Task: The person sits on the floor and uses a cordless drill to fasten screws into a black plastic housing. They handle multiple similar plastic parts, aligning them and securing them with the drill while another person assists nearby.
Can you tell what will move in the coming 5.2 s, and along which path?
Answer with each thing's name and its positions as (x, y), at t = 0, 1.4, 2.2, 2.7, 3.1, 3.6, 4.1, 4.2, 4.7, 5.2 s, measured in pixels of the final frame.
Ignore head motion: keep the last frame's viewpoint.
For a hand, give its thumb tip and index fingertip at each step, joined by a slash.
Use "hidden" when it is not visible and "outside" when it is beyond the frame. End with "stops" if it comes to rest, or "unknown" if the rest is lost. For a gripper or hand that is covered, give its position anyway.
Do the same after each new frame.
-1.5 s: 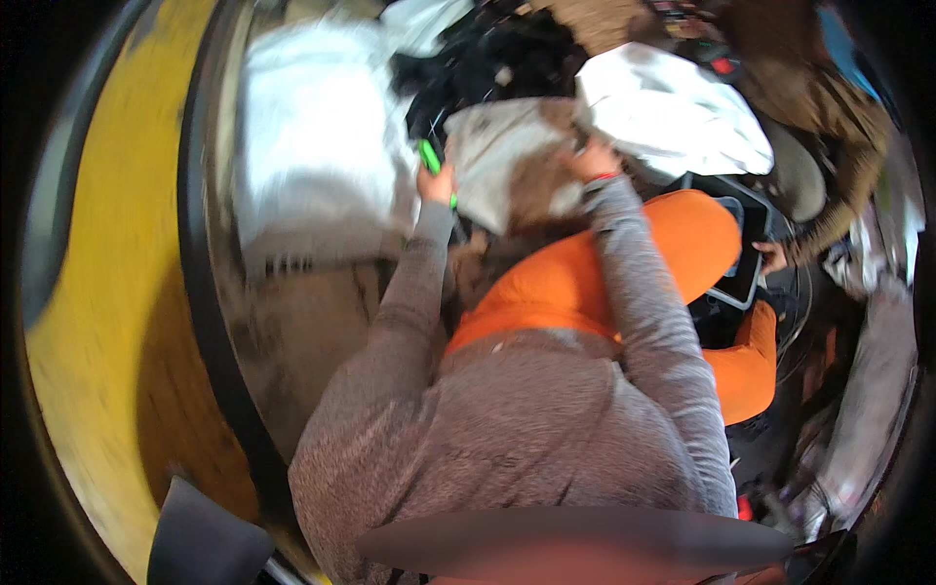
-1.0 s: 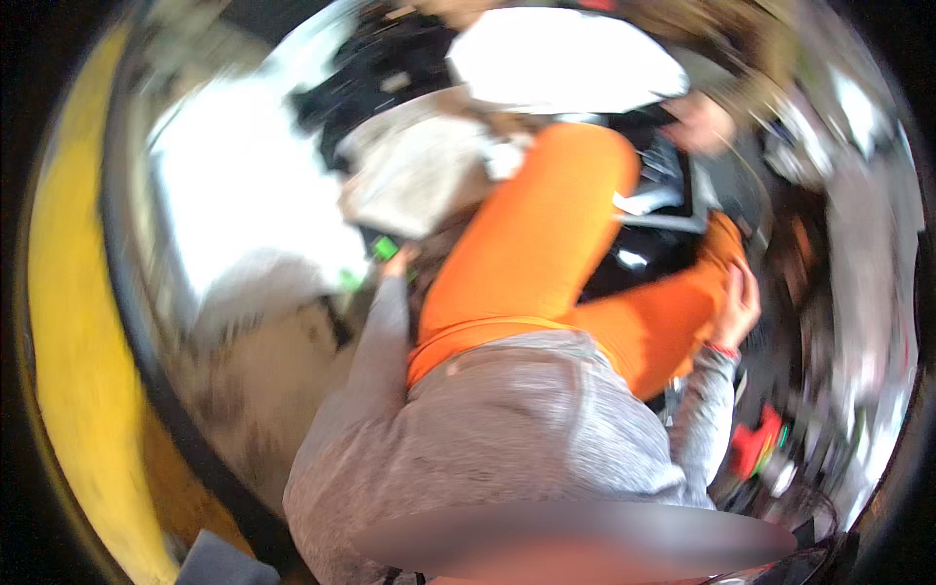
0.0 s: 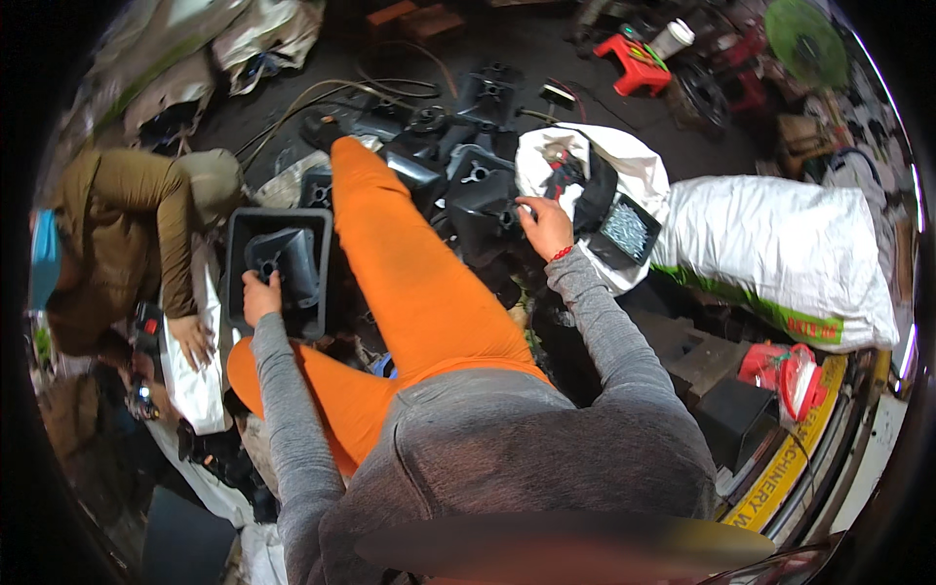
black square plastic housing: (282, 266) (300, 465) hidden hidden hidden hidden hidden hidden hidden hidden
handful of silver screws: hidden hidden (627, 228) (636, 222) (438, 242) (432, 262) (434, 260) (430, 267) (356, 285) (338, 303)
red and blue cordless drill: (563, 175) (563, 175) (563, 175) (563, 175) (563, 175) (556, 171) (555, 171) (558, 172) (517, 224) (517, 224)
left hand: (277, 275)/(257, 277) (263, 474)/(252, 478) (239, 309)/(238, 296) (346, 249)/(357, 239) (406, 219)/(432, 212) (428, 226)/(436, 244) (435, 226)/(442, 246) (430, 229)/(438, 248) (343, 245)/(349, 273) (304, 277)/(319, 292)
right hand: (520, 212)/(520, 202) (635, 215)/(638, 209) (635, 216)/(631, 215) (644, 211)/(636, 208) (426, 266)/(423, 248) (555, 184)/(574, 173) (528, 202)/(560, 190) (534, 208)/(562, 191) (512, 271)/(521, 241) (542, 163)/(546, 165)

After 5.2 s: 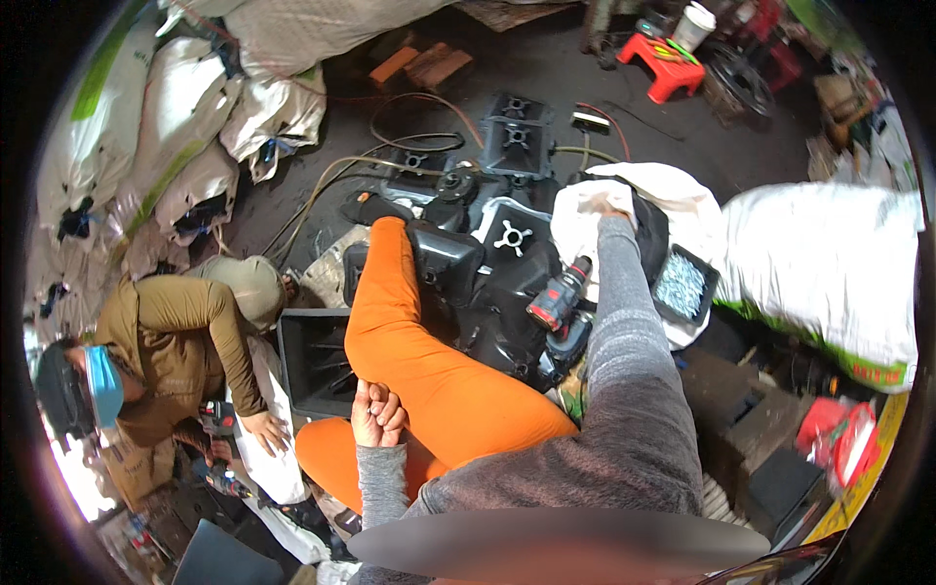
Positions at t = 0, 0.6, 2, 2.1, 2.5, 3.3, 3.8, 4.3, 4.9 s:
handful of silver screws: (382, 415) (384, 415) (387, 424) (390, 462) outside (395, 583) (374, 548) (330, 504) hidden
black round plastic flange: hidden hidden (628, 232) (568, 237) (345, 536) (366, 562) stops
large grey square plastic tub: (322, 363) (322, 363) (322, 363) (322, 363) (322, 363) (322, 363) (322, 363) (322, 363) (326, 337)
left hand: (345, 395)/(362, 409) (366, 383)/(378, 405) (371, 401)/(391, 402) (368, 439)/(387, 426) outside (374, 581)/(371, 572) (363, 540)/(345, 540) (405, 558)/(408, 549) (386, 567)/(387, 551)
right hand: (567, 208)/(571, 209) (596, 194)/(600, 185) (608, 228)/(621, 232) (564, 235)/(574, 232) (356, 518)/(345, 523) (353, 551)/(352, 552) (352, 525)/(358, 543) (308, 507)/(312, 508) (356, 346)/(369, 336)

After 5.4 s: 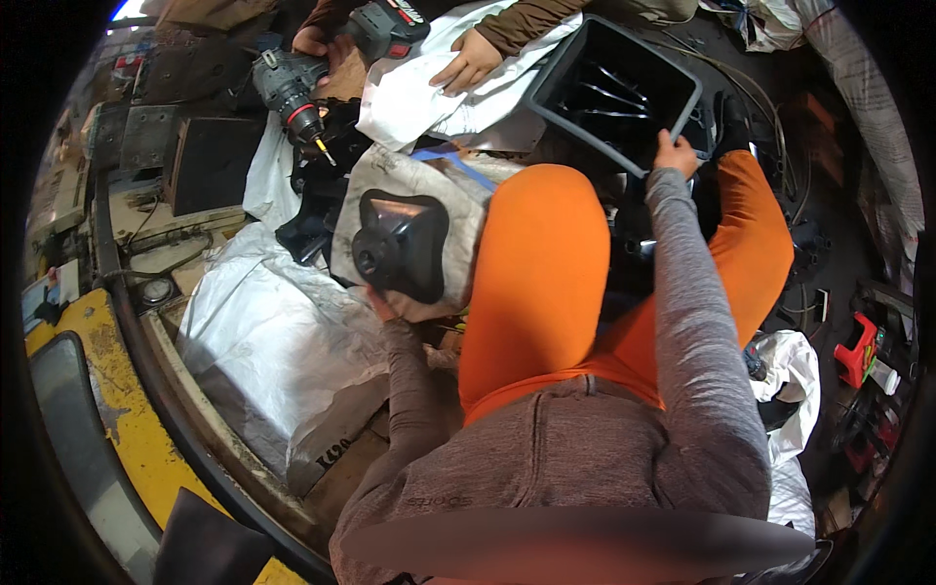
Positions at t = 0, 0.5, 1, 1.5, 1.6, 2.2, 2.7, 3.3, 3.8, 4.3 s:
handful of silver screws: hidden hidden (534, 191) (531, 195) (529, 198) (548, 146) (605, 166) (682, 338) (690, 357) (676, 309)
black round plastic flange: (371, 259) (371, 259) (446, 216) stops
grey cordless drill with yellow bit: (287, 91) (287, 91) (287, 91) (287, 91) (287, 91) (371, 90) (492, 157) (615, 317) (636, 342) (588, 318)
left hand: (361, 288)/(372, 273) (406, 239)/(404, 241) (475, 234)/(438, 181) (294, 119)/(240, 97) (291, 102)/(242, 73) (384, 83)/(358, 16) (459, 186)/(460, 83) (613, 306)/(588, 237) (620, 323)/(617, 272) (608, 305)/(590, 237)
right hand: (658, 128)/(666, 136) (682, 106)/(668, 104) (529, 166)/(506, 158) (528, 177)/(499, 162) (529, 179)/(499, 161) (530, 119)/(509, 106) (547, 177)/(503, 180) (689, 311)/(649, 275) (707, 318)/(663, 296) (689, 276)/(660, 241)

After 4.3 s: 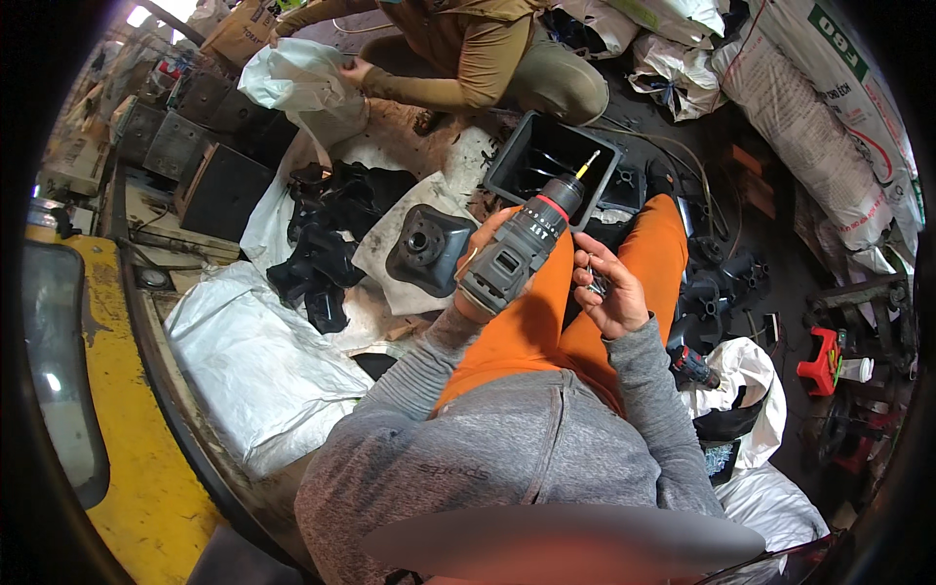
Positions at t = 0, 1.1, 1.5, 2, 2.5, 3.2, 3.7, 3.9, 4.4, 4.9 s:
handful of silver screws: (598, 285) (588, 286) (590, 288) (601, 302) (598, 281) (559, 294) (537, 284) (526, 278) (486, 259) (467, 237)
grey cordless drill with yellow bit: (518, 252) (533, 271) (538, 274) (554, 278) (484, 254) (439, 293) (407, 288) (396, 294) (338, 294) (337, 277)
single silver screw: hidden hidden hidden hidden hidden (540, 275) (517, 264) (501, 265) (411, 238) (396, 241)
left hand: (536, 264)/(519, 213) (515, 259)/(527, 243) (521, 278)/(517, 233) (536, 286)/(531, 232) (483, 293)/(474, 226) (453, 340)/(449, 284) (423, 337)/(417, 281) (417, 336)/(409, 285) (362, 328)/(346, 293) (357, 307)/(341, 282)
right hand: (601, 253)/(578, 237) (583, 249)/(551, 236) (585, 251)/(547, 232) (592, 251)/(574, 252) (609, 258)/(579, 236) (545, 267)/(535, 268) (518, 253)/(513, 262) (502, 253)/(499, 263) (461, 231)/(457, 243) (435, 238)/(448, 242)

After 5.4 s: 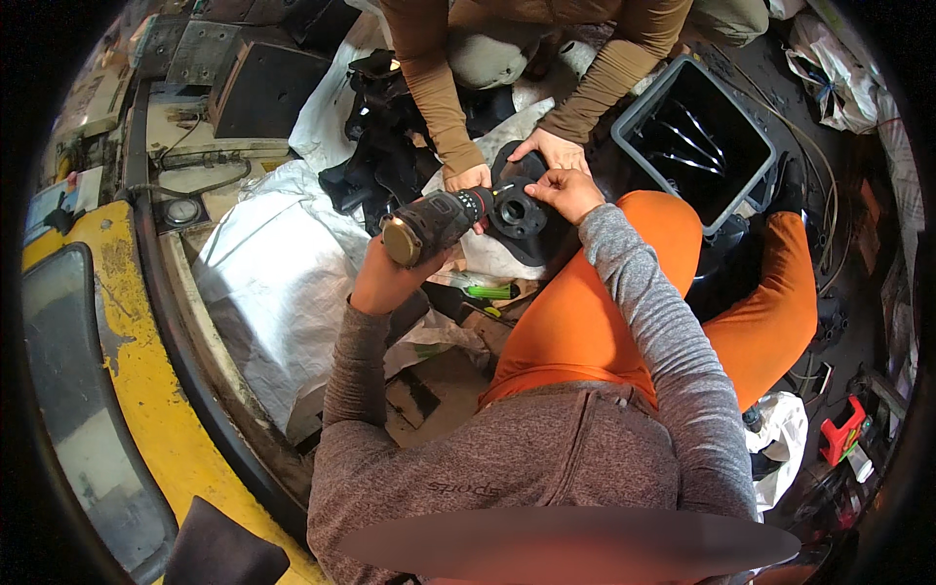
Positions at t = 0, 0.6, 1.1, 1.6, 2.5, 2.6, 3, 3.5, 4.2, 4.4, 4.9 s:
handful of silver screws: (563, 195) (538, 156) (543, 159) (537, 159) (535, 159) (544, 169) (548, 178) (549, 181) (539, 177) (546, 172) (701, 317)
black round plastic flange: (515, 209) (513, 195) (516, 194) (508, 190) (506, 193) (506, 198) (509, 203) (509, 206) (498, 200) (500, 196) (513, 205)
grey cordless drill with yellow bit: (431, 225) (421, 200) (426, 174) (428, 161) (438, 155) (441, 161) (450, 167) (452, 176) (430, 171) (412, 206) (530, 330)
left hand: (445, 257)/(433, 218) (437, 238)/(426, 212) (445, 213)/(441, 193) (442, 200)/(442, 179) (448, 196)/(446, 173) (448, 199)/(446, 170) (454, 205)/(449, 187) (454, 209)/(459, 182) (453, 208)/(450, 187) (440, 243)/(436, 224) (536, 363)/(547, 296)
right hand: (522, 191)/(537, 194) (498, 162)/(516, 168) (508, 160)/(521, 169) (502, 158)/(517, 166) (504, 165)/(518, 169) (507, 175)/(524, 177) (513, 183)/(530, 185) (514, 185)/(529, 185) (505, 183)/(522, 179) (509, 180)/(525, 177) (646, 323)/(648, 272)

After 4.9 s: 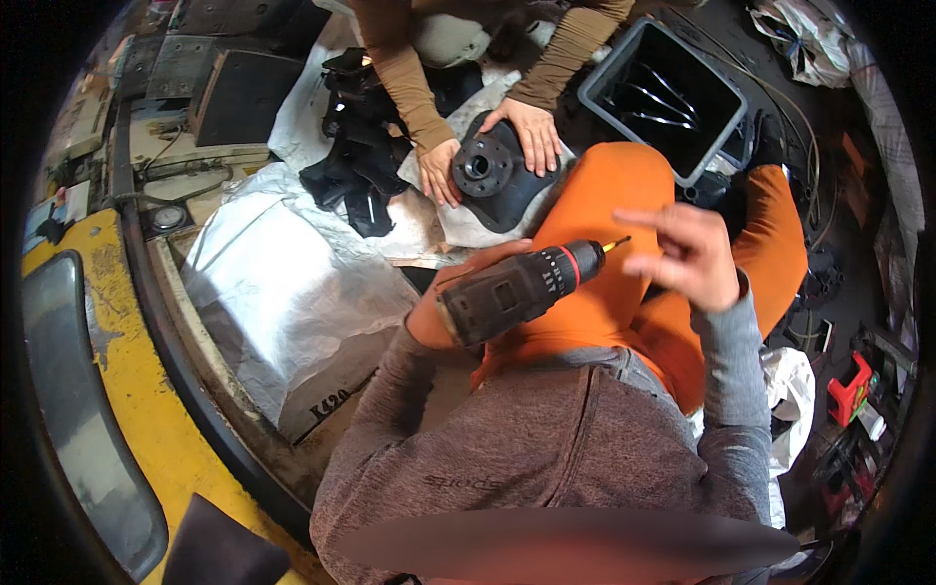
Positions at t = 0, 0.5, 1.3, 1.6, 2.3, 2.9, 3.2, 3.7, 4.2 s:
handful of silver screws: (684, 249) (677, 312) (670, 325) (672, 318) (608, 275) (588, 211) (554, 162) stops
grey cordless drill with yellow bit: (512, 290) (547, 315) (544, 325) (549, 307) (577, 309) stops
left hand: (519, 318)/(523, 245) (545, 339)/(560, 273) (551, 352)/(566, 286) (554, 333)/(568, 273) (487, 198)/(463, 130) (511, 194)/(496, 135) (513, 193)/(497, 134) (516, 194)/(497, 134) (507, 199)/(499, 137)
right hand: (628, 260)/(623, 209) (619, 347)/(611, 289) (616, 354)/(615, 310) (618, 344)/(616, 290) (573, 272)/(569, 256) (550, 206)/(549, 195) (533, 174)/(519, 149) stops

